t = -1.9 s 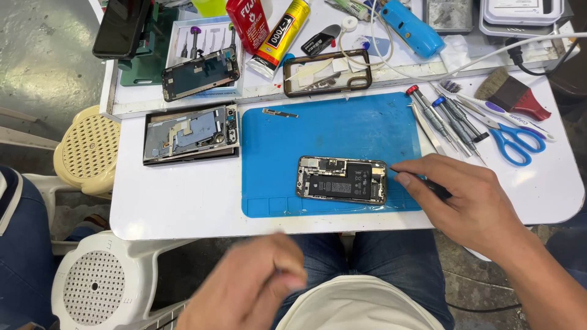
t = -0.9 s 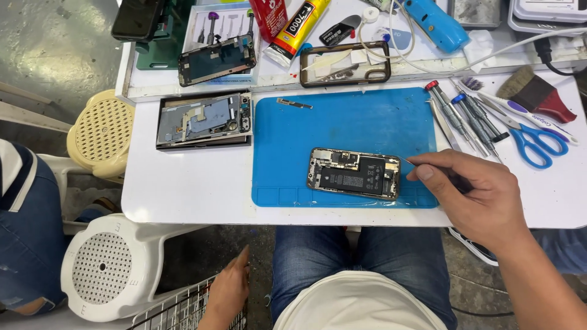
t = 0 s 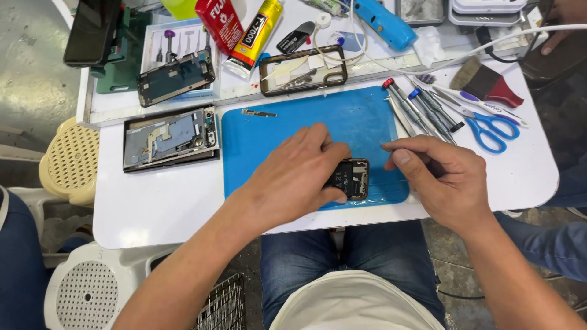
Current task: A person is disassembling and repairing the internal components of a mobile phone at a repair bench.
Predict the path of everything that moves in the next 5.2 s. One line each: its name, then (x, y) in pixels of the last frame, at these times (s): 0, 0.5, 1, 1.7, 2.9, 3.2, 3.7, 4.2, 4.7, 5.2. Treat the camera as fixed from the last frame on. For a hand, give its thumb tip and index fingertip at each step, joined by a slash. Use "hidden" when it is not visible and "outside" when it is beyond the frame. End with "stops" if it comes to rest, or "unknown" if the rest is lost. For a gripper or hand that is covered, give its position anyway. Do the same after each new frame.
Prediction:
opened phone with exposed battery: (338, 179) (325, 168) (319, 177) (316, 178) (317, 178) (318, 178) (317, 178) (313, 178) stops
black-handled pry knife: (420, 159) (404, 134) (404, 156) (365, 156) (353, 158) (349, 158) (342, 159) (335, 159) (328, 158) (318, 158)
left hand: (342, 200)/(342, 155) (308, 157)/(312, 129) (313, 207)/(302, 152) (306, 200)/(284, 169) (304, 200)/(278, 167) (303, 201)/(277, 167) (303, 201)/(275, 167) (302, 201)/(274, 167) (303, 202)/(266, 160) (302, 201)/(265, 159)
right hand: (398, 156)/(386, 148) (412, 141)/(402, 126) (381, 160)/(370, 145) (365, 170)/(343, 156) (363, 175)/(335, 156) (360, 176)/(332, 156) (352, 177)/(325, 156) (349, 175)/(317, 156) (336, 175)/(311, 157) (325, 176)/(301, 158)

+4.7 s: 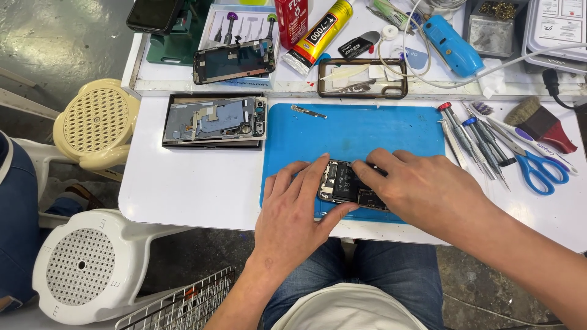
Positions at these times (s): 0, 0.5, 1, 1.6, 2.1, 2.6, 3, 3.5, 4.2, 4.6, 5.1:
opened phone with exposed battery: (358, 186) (354, 186) (366, 186) (366, 186) (366, 186) (366, 186) (366, 186) (367, 187) (378, 181) (378, 185) (382, 185)
black-handled pry knife: (378, 169) (368, 167) (401, 198) (423, 259) (467, 199) (481, 185) stops
blue rotary tool with metal shaft: (452, 45) (452, 45) (452, 45) (452, 45) (452, 45) (452, 45) (452, 45) (442, 34) (533, 148) (545, 265) (476, 291)
left hand: (356, 208)/(326, 159) (355, 207)/(325, 158) (356, 213)/(347, 184) (273, 265)/(272, 284) unknown
right hand: (384, 187)/(362, 165) (373, 186)/(352, 164) (379, 209)/(369, 196) (408, 266)/(390, 262) (454, 196)/(448, 177) (468, 184)/(471, 174) (519, 175)/(516, 170) (441, 49)/(465, 37) (528, 152)/(533, 121) (545, 275)/(535, 236) (471, 290)/(459, 280)

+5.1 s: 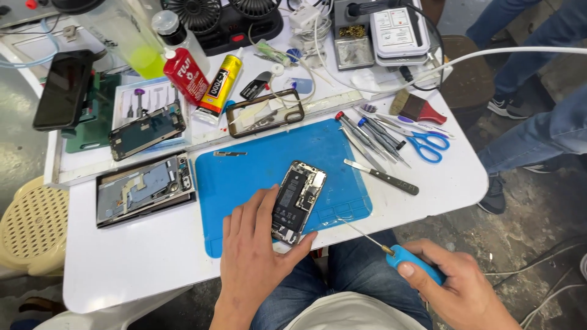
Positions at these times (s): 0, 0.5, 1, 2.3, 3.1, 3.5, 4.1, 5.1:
blue rotary tool with metal shaft: (415, 265) (375, 249) (347, 233) (348, 231) (384, 273) (413, 256) (349, 239) (347, 240)
left hand: (314, 234)/(276, 190) (307, 247)/(282, 208) (303, 234)/(295, 200) (305, 233)/(295, 201) (293, 268)/(294, 268) unknown
right hand: (403, 266)/(396, 261) (358, 259)/(354, 224) (332, 243)/(334, 211) (334, 242)/(333, 208) (370, 289)/(349, 255) (397, 272)/(378, 244) (333, 249)/(329, 219) (332, 252)/(329, 219)

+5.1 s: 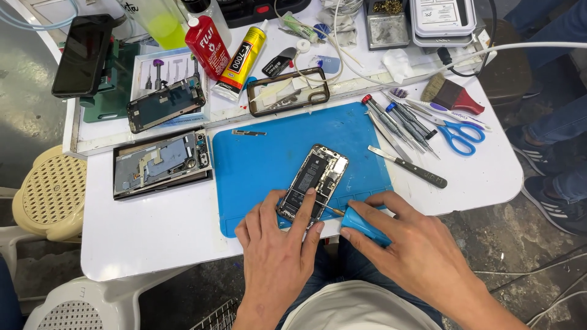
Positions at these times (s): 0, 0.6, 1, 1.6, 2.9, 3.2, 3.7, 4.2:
left hand: (321, 227)/(312, 191) (320, 226)/(312, 192) (320, 226)/(311, 192) (320, 226)/(310, 192) (318, 227)/(309, 199) (317, 228)/(309, 200) (317, 228)/(310, 199) (299, 231)/(284, 197)
right hand: (351, 238)/(349, 204) (352, 238)/(351, 203) (351, 238)/(348, 205) (350, 237)/(347, 204) (348, 242)/(343, 213) (348, 245)/(343, 217) (347, 243)/(343, 213) (356, 246)/(347, 217)

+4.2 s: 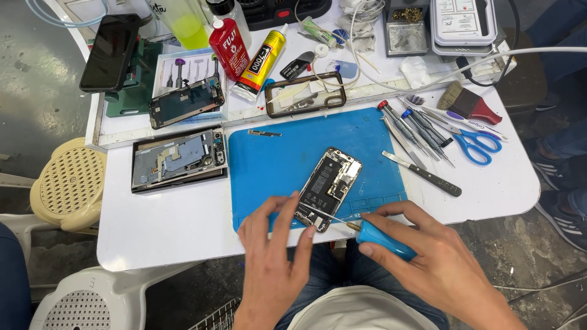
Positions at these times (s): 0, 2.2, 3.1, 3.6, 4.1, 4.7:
blue rotary tool with metal shaft: (385, 240) outside outside (462, 247) (400, 217) (398, 214)
right hand: (368, 248)/(360, 219) outside outside (442, 254)/(442, 221) (384, 224)/(385, 194) (382, 222)/(384, 188)

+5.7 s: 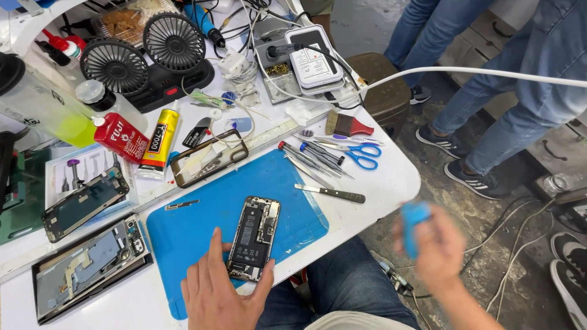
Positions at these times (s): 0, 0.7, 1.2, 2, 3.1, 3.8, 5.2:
blue rotary tool with metal shaft: (413, 227) (462, 192) (339, 244) (329, 237) stops
right hand: (419, 220)/(404, 209) (461, 181)/(437, 170) (324, 266)/(314, 238) (313, 253)/(300, 233) (313, 253)/(302, 235) stops

